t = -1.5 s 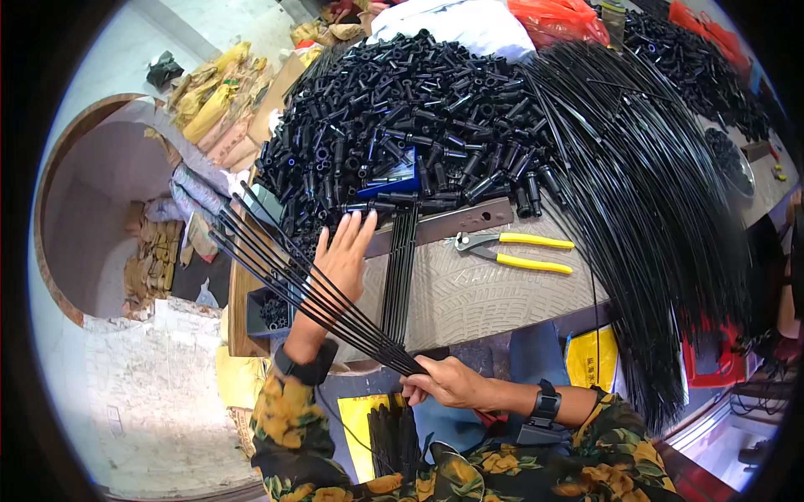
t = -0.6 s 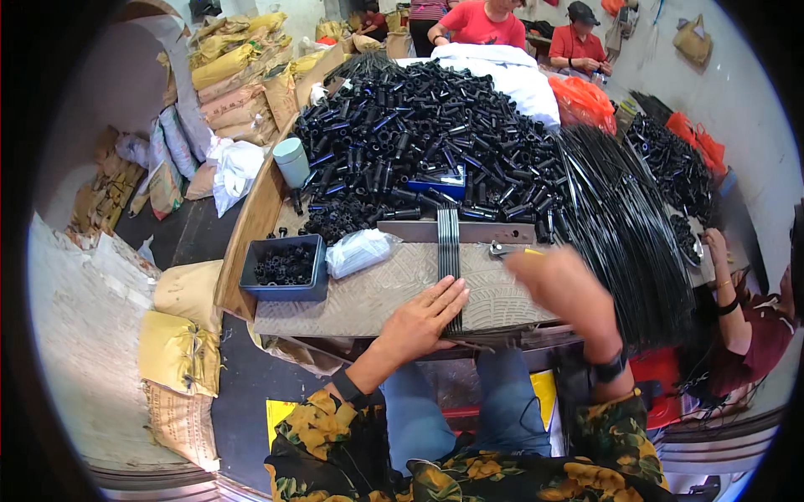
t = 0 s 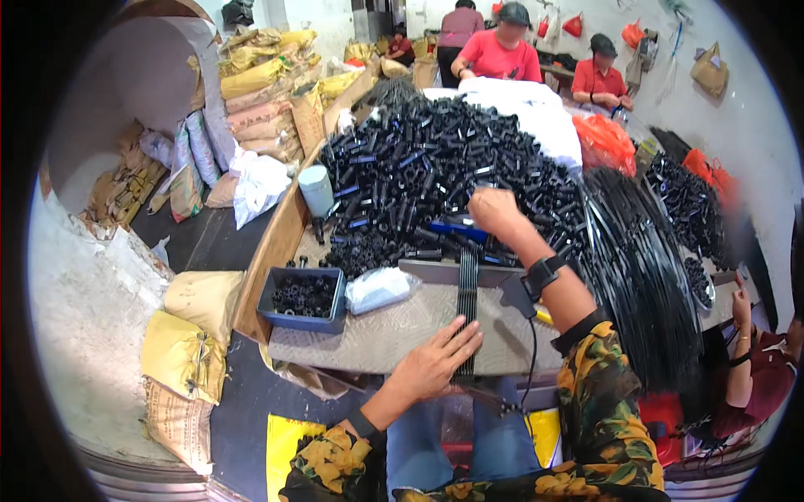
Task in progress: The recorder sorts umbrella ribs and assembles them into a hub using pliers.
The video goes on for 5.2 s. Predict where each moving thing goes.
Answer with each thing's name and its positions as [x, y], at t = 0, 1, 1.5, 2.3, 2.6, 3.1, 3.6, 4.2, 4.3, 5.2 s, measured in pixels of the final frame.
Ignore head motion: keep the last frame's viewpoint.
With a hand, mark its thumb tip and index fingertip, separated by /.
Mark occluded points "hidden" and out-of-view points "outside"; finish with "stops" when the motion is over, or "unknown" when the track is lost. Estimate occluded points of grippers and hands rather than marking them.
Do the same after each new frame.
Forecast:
bundle of black umbrella ribs: [466, 339] [457, 350] [454, 349] [455, 349] [454, 351] [453, 353] [453, 353] [455, 353] [453, 354] [459, 350]
left hand: [453, 387]/[480, 337] [472, 392]/[470, 336] stops
right hand: [478, 209]/[478, 211] [509, 266]/[490, 257] [505, 266]/[487, 257] stops

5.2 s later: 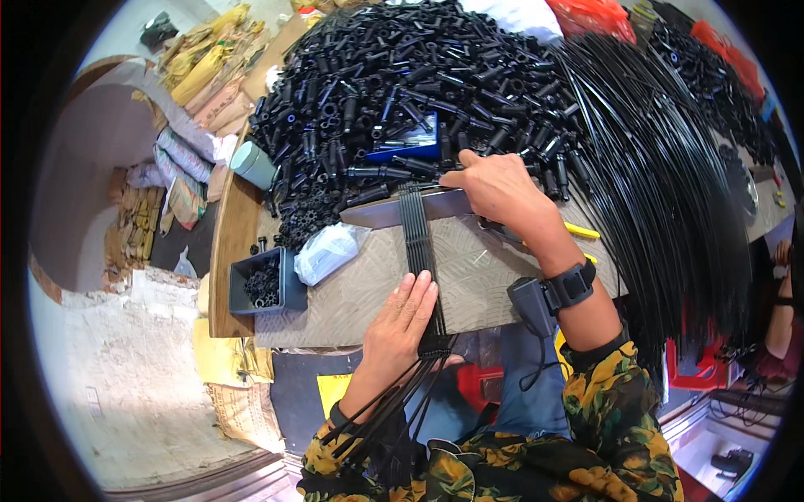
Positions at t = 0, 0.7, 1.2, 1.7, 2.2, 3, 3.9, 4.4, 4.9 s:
left hand: [460, 351]/[433, 285] [463, 350]/[436, 286] [464, 350]/[438, 286] [460, 348]/[438, 287] [452, 349]/[447, 286] [445, 357]/[444, 287] [458, 367]/[437, 284] stops
right hand: [472, 186]/[450, 179] [460, 178]/[451, 175] [458, 179]/[450, 176] [459, 182]/[450, 179] [461, 176]/[458, 176] [464, 177]/[454, 176] [456, 180]/[446, 175] [463, 181]/[448, 180] [456, 184]/[447, 182]

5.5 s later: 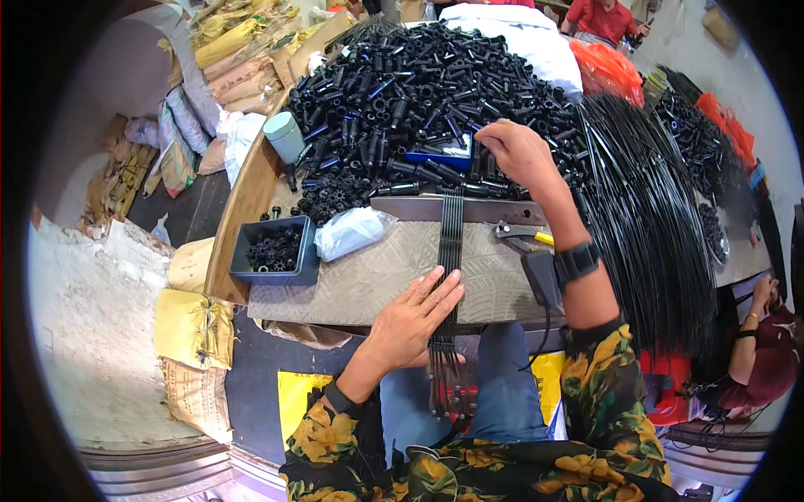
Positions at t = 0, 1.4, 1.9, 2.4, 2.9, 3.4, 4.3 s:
bundle of black umbrella ribs: [445, 314] [445, 319] hidden hidden hidden [440, 318] [458, 291]
thin metal wire: hidden [462, 199] [461, 198] [460, 197] [461, 196] [454, 198] [459, 179]
right hand: [487, 143]/[482, 142] [507, 201]/[491, 196] [503, 201]/[488, 196] [502, 200]/[487, 194] [502, 200]/[487, 195] [496, 203]/[480, 195] [469, 140]/[466, 141]

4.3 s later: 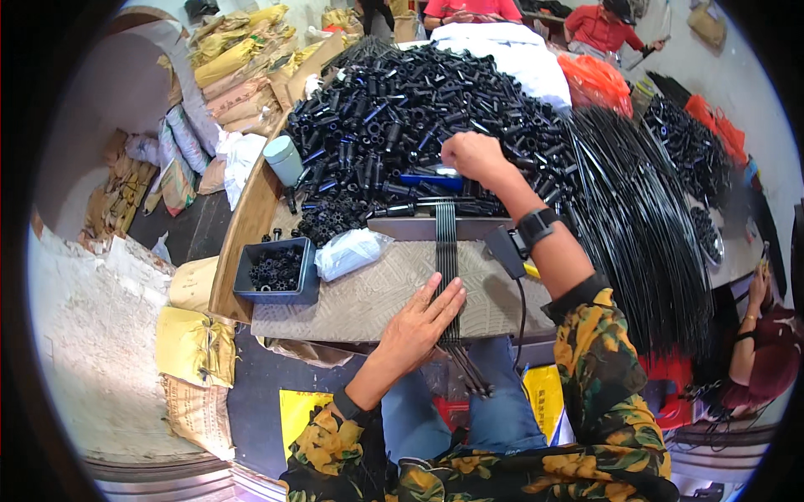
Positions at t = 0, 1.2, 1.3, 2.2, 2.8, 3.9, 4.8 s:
bundle of black umbrella ribs: [448, 307] [445, 360] [443, 360] [456, 348] [442, 351] [445, 343] [444, 435]
thin metal wire: [445, 205] [450, 276] [448, 275] [466, 263] hidden hidden hidden
thin metal wire: [445, 200] [450, 271] [448, 270] [466, 258] hidden hidden hidden
left hand: [443, 336]/[460, 291] [467, 363]/[478, 301] [465, 358]/[479, 308] [474, 336]/[492, 307] [473, 360]/[488, 329] [460, 360]/[469, 302] [367, 392]/[349, 371]
right hand: [454, 160]/[451, 161] [520, 354]/[519, 360] [520, 345]/[512, 349] [543, 332]/[510, 336] [529, 349]/[506, 349] [469, 398]/[453, 395] [576, 484]/[577, 463]

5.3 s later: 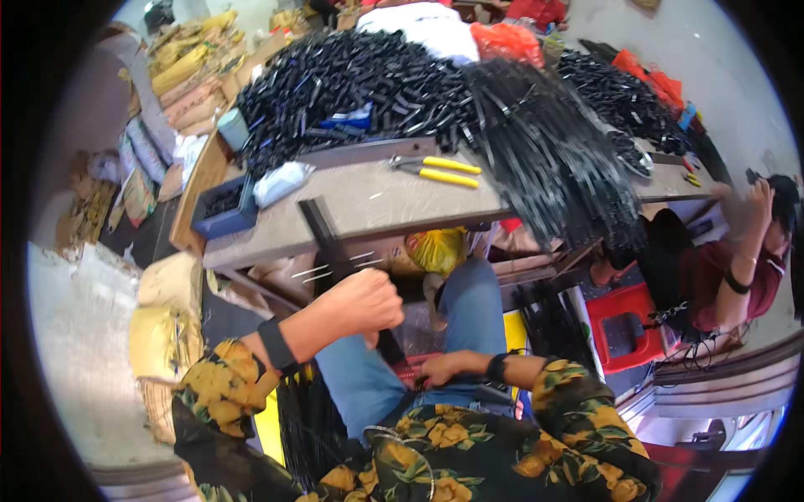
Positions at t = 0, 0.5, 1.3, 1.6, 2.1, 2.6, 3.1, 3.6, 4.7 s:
bundle of black umbrella ribs: [358, 295] [390, 289] [375, 321] [393, 313] [389, 305] [395, 313] [400, 322] [406, 337] [410, 341]
thin metal wire: [342, 270] [378, 264] [344, 270] [377, 261] [374, 256] [382, 255] [388, 262] [392, 256] [399, 260]
thin metal wire: [333, 265] [375, 258] [341, 264] [374, 254] [372, 250] [379, 247] [384, 253] [389, 248] [394, 252]
long black plastic runner tube: hidden hidden hidden hidden hidden hidden hidden [447, 228] [450, 245]
left hand: [374, 342]/[372, 313] [422, 343]/[423, 337] [371, 270]/[386, 271] [389, 267]/[403, 265] [390, 264]/[399, 266] [399, 264]/[406, 268] [390, 270]/[406, 274] [375, 262]/[396, 262] [385, 268]/[397, 277]
right hand: [426, 384]/[415, 383] [404, 346]/[401, 346] [352, 173]/[330, 177] [366, 125]/[369, 122] [362, 122]/[366, 119] [396, 123]/[397, 121] [377, 135]/[380, 127] [421, 230]/[422, 229] [426, 250]/[435, 251]

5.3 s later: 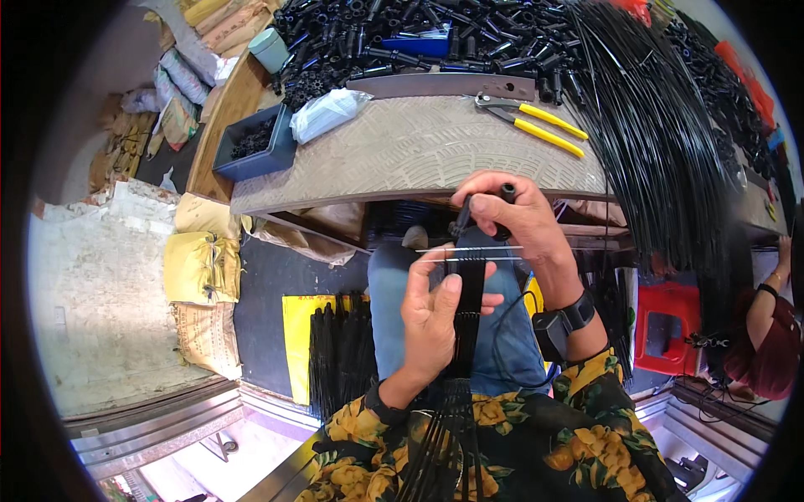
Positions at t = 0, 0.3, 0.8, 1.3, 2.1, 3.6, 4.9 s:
bundle of black umbrella ribs: [461, 351] [466, 352] [470, 354] [467, 350] [467, 295] [428, 328] [458, 354]
thin metal wire: [469, 248] [477, 259] [481, 258] [476, 255] hidden hidden [461, 251]
short black plastic hub: [462, 217] [452, 229] [451, 228] [448, 237] hidden hidden [439, 250]
long black plastic runner tube: [505, 210] [491, 217] [487, 218] [485, 222] hidden hidden [568, 220]
left hand: [453, 274]/[450, 253] [461, 286]/[448, 255] [463, 286]/[447, 251] [458, 286]/[446, 264] [445, 257]/[443, 234] [408, 257]/[402, 249] [437, 278]/[440, 243]
right hand: [475, 201]/[461, 198] [456, 213]/[445, 215] [452, 208]/[446, 214] [443, 218]/[441, 221] [503, 188]/[470, 186] [435, 251]/[440, 245] [596, 181]/[552, 190]

